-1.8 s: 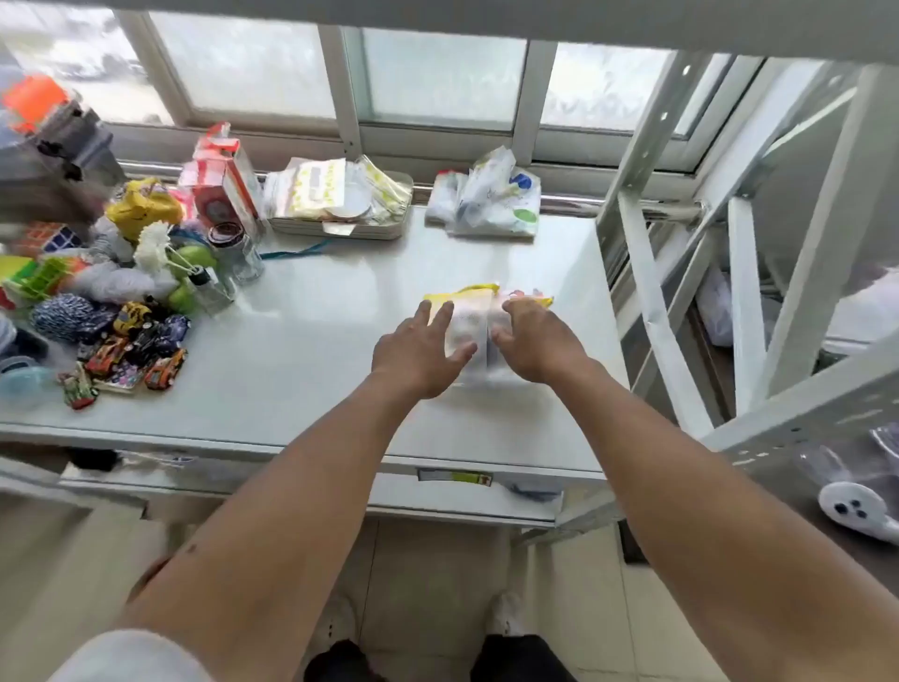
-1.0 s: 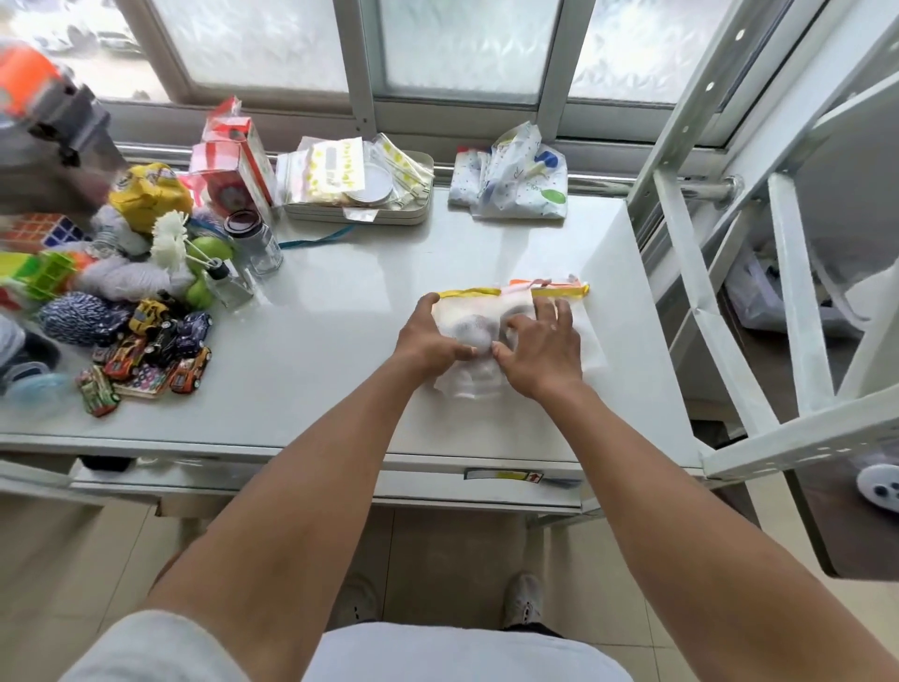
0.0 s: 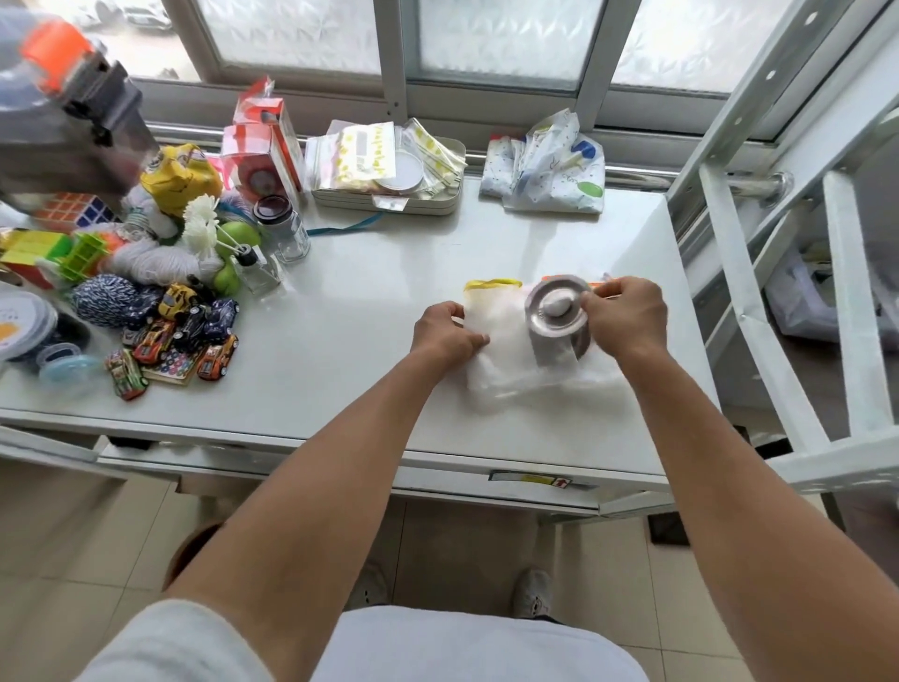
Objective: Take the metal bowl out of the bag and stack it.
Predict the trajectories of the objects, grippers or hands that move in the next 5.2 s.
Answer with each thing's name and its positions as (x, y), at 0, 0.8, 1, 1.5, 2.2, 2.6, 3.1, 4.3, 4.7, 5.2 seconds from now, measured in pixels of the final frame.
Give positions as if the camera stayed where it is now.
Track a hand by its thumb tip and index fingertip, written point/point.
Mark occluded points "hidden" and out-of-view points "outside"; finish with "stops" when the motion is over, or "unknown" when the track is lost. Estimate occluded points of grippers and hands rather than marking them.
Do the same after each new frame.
small metal bowl: (558, 307) (409, 280) (401, 279) stops
medium metal bowl: hidden (566, 330) (566, 330) (550, 330) (631, 274) (407, 328) (395, 331) stops
large metal bowl: hidden hidden hidden hidden (585, 315) (585, 315) (585, 315) (581, 305) (635, 249) (400, 397)
yellow-trimmed mesh bag: (506, 340) (518, 328) (518, 328) (512, 337) (529, 338) (537, 336) (537, 336) (525, 334) stops
yellow-trimmed mesh bag: (597, 363) (597, 363) (597, 363) (597, 363) (597, 363) (597, 363) (597, 363) (601, 381) stops
left hand: (488, 342)/(476, 324) (414, 305)/(407, 280) (411, 303)/(407, 290) (459, 314)/(454, 294) (495, 327)/(487, 309) (385, 317)/(386, 325) (383, 309)/(377, 302) (562, 419)/(564, 381) (563, 384)/(553, 366) (355, 320)/(341, 329)
right hand: (588, 295)/(589, 300) (433, 289)/(430, 285) (431, 277)/(430, 267) (574, 299)/(574, 298) (673, 264)/(671, 254) (443, 323)/(432, 326) (458, 302)/(462, 305) (585, 307)/(601, 305) (665, 233)/(675, 237) (418, 377)/(428, 388)

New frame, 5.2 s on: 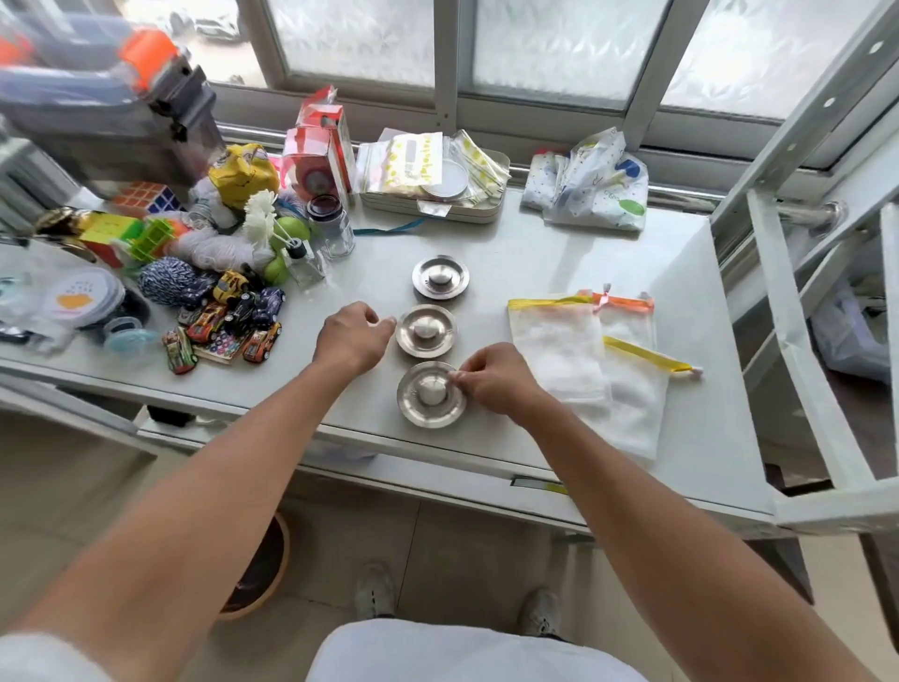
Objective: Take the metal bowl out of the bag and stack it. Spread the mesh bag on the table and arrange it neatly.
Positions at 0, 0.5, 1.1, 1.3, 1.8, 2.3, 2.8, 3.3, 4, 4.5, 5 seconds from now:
large metal bowl: (431, 394) (408, 392) stops
yellow-trimmed mesh bag: (558, 350) (558, 350) (553, 338) (548, 350) (563, 350) (556, 335) (529, 313) (538, 313) (530, 301) stops
yellow-trimmed mesh bag: (629, 401) (629, 401) (629, 401) (629, 401) (624, 407) (653, 443) (645, 445) (645, 445) (645, 445) (657, 441) (661, 443)
pink-trimmed mesh bag: hidden hidden hidden hidden hidden hidden (566, 340) (609, 322) (612, 320) stops
orange-trimmed mesh bag: (629, 323) (629, 323) (629, 323) (629, 323) (629, 323) (646, 367) (704, 366) (704, 366) (704, 366) (676, 362) (685, 352)
left hand: (393, 317)/(378, 325) (405, 324)/(396, 327) (462, 335)/(417, 299) (523, 343)/(489, 318) (553, 348)/(514, 318) (529, 340)/(520, 308) (495, 306)/(503, 300) (523, 315)/(518, 289) (529, 346)/(543, 324) (604, 387)/(615, 358) (635, 411)/(615, 381)
right hand: (449, 377)/(458, 388) (438, 378)/(453, 387) (503, 359)/(536, 340) (574, 330)/(593, 327) (616, 347)/(638, 338) (655, 386)/(686, 364) (593, 342)/(596, 330) (649, 317)/(650, 306) (635, 338)/(627, 301) (663, 328)/(673, 318) (710, 332)/(716, 329)

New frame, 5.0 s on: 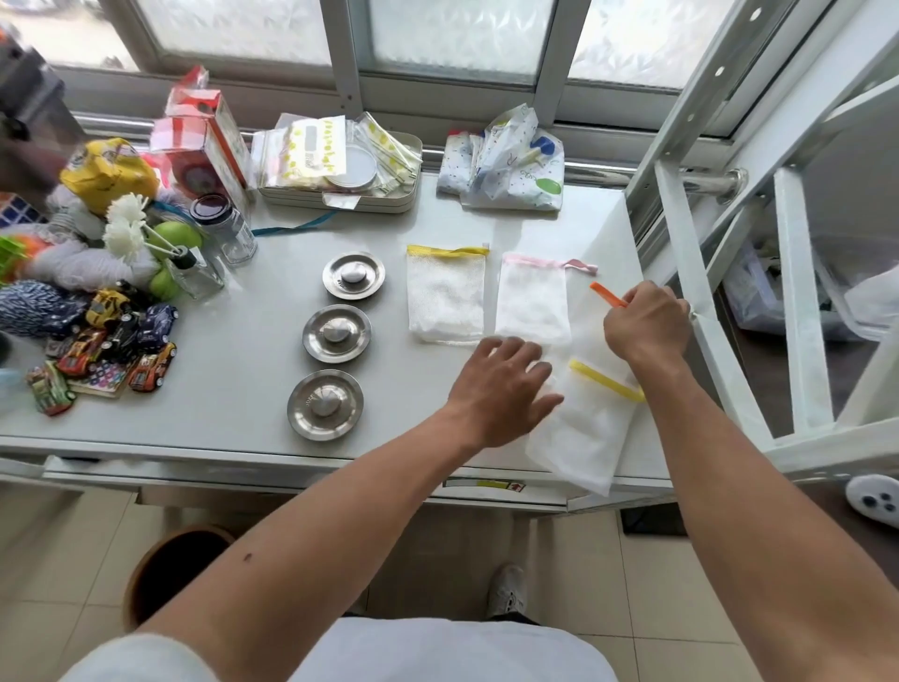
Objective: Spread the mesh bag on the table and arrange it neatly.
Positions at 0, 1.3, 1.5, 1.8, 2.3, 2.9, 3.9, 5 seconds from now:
yellow-trimmed mesh bag: (584, 426) (443, 415) (443, 415) (443, 415) (439, 404) (446, 394) stops
orange-trimmed mesh bag: (598, 335) (535, 413) (535, 413) (535, 413) (535, 418) (542, 406) (534, 402) (541, 401)
left hand: (557, 397)/(538, 368) (459, 324)/(445, 321) (463, 332)/(454, 311) (466, 325)/(455, 304) (448, 341)/(450, 344) (496, 400)/(495, 361) (482, 404)/(471, 352) (472, 403)/(461, 348)
right hand: (624, 310)/(631, 305) (533, 319)/(536, 302) (525, 327)/(528, 303) (543, 321)/(538, 323) (551, 372)/(551, 362) (557, 345)/(559, 323) (541, 379)/(565, 347) (507, 401)/(520, 352)

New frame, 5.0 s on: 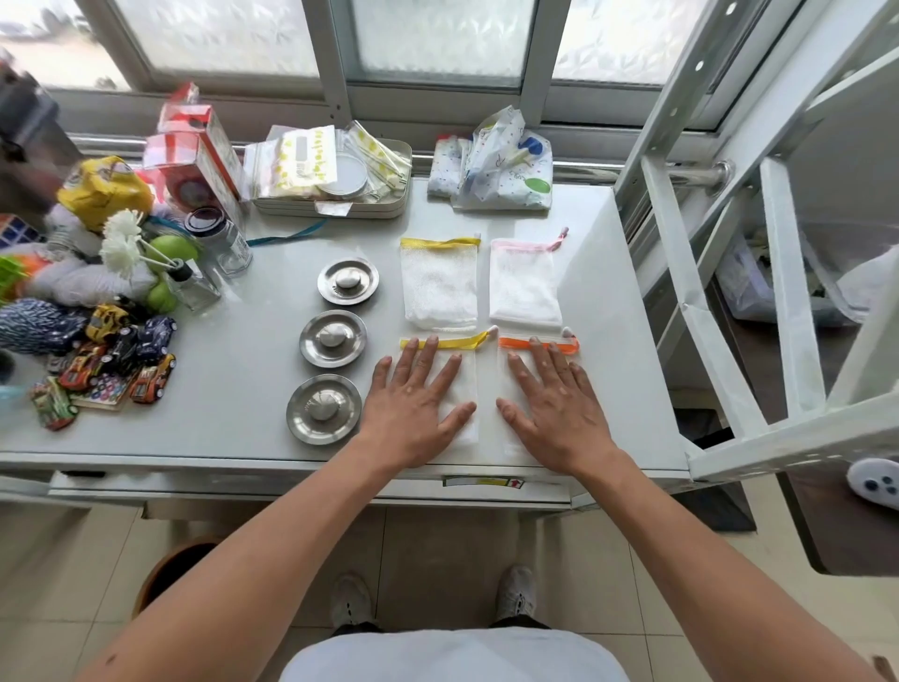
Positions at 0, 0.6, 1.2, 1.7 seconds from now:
left hand: (468, 401)/(456, 348) (470, 397)/(457, 344) (462, 451)/(448, 384) (468, 432)/(455, 379)
right hand: (503, 399)/(515, 350) (509, 356)/(522, 319) (520, 338)/(527, 318) (517, 340)/(528, 311)

